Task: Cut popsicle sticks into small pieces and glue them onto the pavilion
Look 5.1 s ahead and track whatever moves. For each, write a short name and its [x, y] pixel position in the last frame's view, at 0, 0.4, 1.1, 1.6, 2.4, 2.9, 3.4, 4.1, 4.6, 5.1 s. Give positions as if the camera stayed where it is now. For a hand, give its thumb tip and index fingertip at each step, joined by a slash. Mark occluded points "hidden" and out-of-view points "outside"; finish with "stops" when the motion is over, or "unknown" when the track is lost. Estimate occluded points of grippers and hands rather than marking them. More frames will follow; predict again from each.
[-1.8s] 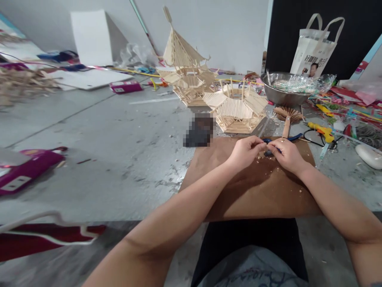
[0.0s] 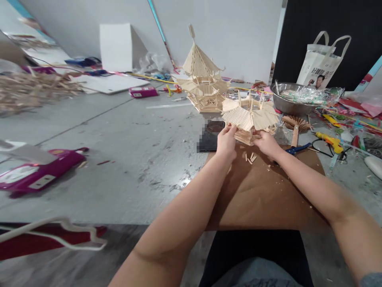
yellow hot glue gun: [330, 142] [330, 142] [327, 139] [318, 131] [286, 104] [278, 115] [276, 119] [276, 119] [276, 118] [286, 109]
small popsicle stick piece: hidden hidden [238, 119] [238, 119] [234, 121] [239, 127] stops
right hand: [251, 140]/[248, 136] [248, 146]/[243, 142] [327, 141]/[334, 142] unknown

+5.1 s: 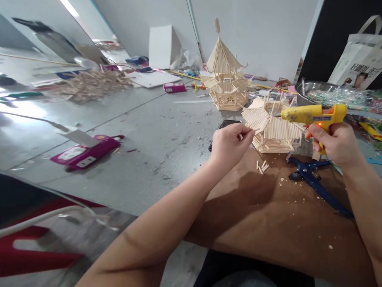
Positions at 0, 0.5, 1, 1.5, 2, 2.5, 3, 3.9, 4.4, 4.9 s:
right hand: [308, 126]/[309, 136] [311, 123]/[314, 132] [310, 123]/[312, 128] [310, 124]/[311, 127] [310, 124]/[312, 128] [310, 124]/[310, 128] [310, 124]/[308, 126] [310, 123]/[309, 125] [310, 123]/[309, 127] [309, 124]/[307, 122]

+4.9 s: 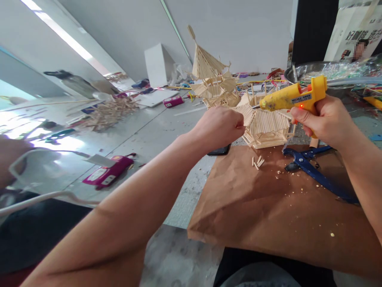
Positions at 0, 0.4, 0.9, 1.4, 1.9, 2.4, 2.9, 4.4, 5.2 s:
open-topped wooden stick pavilion: [266, 122] [266, 122] [266, 122] [266, 122] [264, 119] [264, 115] [260, 112] [253, 113] [252, 114]
yellow hot glue gun: [296, 97] [295, 98] [296, 97] [319, 82] [310, 91] [310, 90] [311, 90] [311, 88] [307, 90]
left hand: [239, 126]/[239, 131] [239, 127]/[239, 131] [237, 134]/[233, 130] [244, 147]/[242, 143] [253, 149]/[250, 137] [247, 138]/[247, 132] [236, 127]/[236, 125] [254, 137]/[256, 134] [252, 163]/[256, 164]
right hand: [288, 110]/[289, 108] [288, 109]/[289, 110] [289, 109]/[293, 113] [310, 88]/[307, 91] [305, 94]/[307, 95] [308, 93]/[306, 94] [309, 90]/[305, 94] [304, 94]/[303, 95] [305, 90]/[299, 97]

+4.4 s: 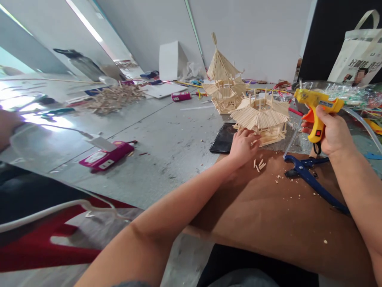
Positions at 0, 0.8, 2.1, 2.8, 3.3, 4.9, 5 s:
yellow hot glue gun: [318, 104] [314, 105] [286, 133] [279, 140] [279, 141] [295, 126] [304, 121]
small popsicle stick piece: [255, 163] [255, 164] [242, 136] [243, 137] [243, 138] [238, 128] [241, 123]
left hand: [259, 142]/[261, 138] [254, 165]/[257, 168] [239, 138]/[239, 137] [241, 136]/[238, 139] [241, 136]/[237, 139] [237, 128]/[235, 132] [240, 126]/[240, 128]
right hand: [312, 109]/[310, 109] [313, 105]/[307, 111] [278, 143]/[280, 146] [270, 153]/[271, 150] [268, 150]/[269, 149] [284, 135]/[288, 143] [290, 127]/[293, 136]

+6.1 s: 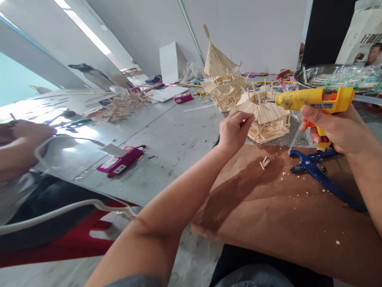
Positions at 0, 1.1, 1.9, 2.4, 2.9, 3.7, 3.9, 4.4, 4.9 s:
left hand: [251, 118]/[255, 120] [253, 119]/[256, 121] [253, 119]/[256, 119] [254, 119]/[256, 119] [254, 121]/[256, 116] [249, 125]/[251, 122] [255, 137]/[258, 137] [260, 133]/[259, 131] [264, 130]/[262, 133]
right hand: [298, 109]/[298, 114] [300, 109]/[294, 114] [299, 108]/[294, 114] [299, 109]/[295, 114] [298, 109]/[294, 115] [302, 106]/[298, 113] [305, 105]/[303, 112] [304, 106]/[304, 112] [305, 105]/[306, 112]

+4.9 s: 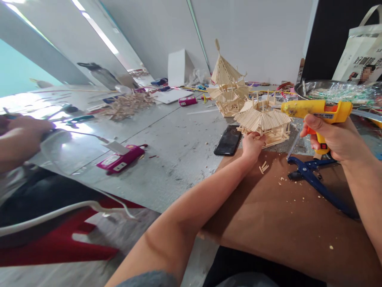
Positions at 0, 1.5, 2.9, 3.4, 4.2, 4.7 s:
yellow hot glue gun: [318, 112] [316, 113] [319, 110] [317, 111] [326, 104] [311, 114]
small popsicle stick piece: [261, 170] [261, 170] [262, 169] [260, 161] [253, 149] [250, 143]
right hand: [303, 116]/[304, 122] [303, 118]/[303, 122] [307, 113]/[305, 115] [305, 115]/[304, 118] [319, 109]/[317, 116] [299, 119]/[299, 120]

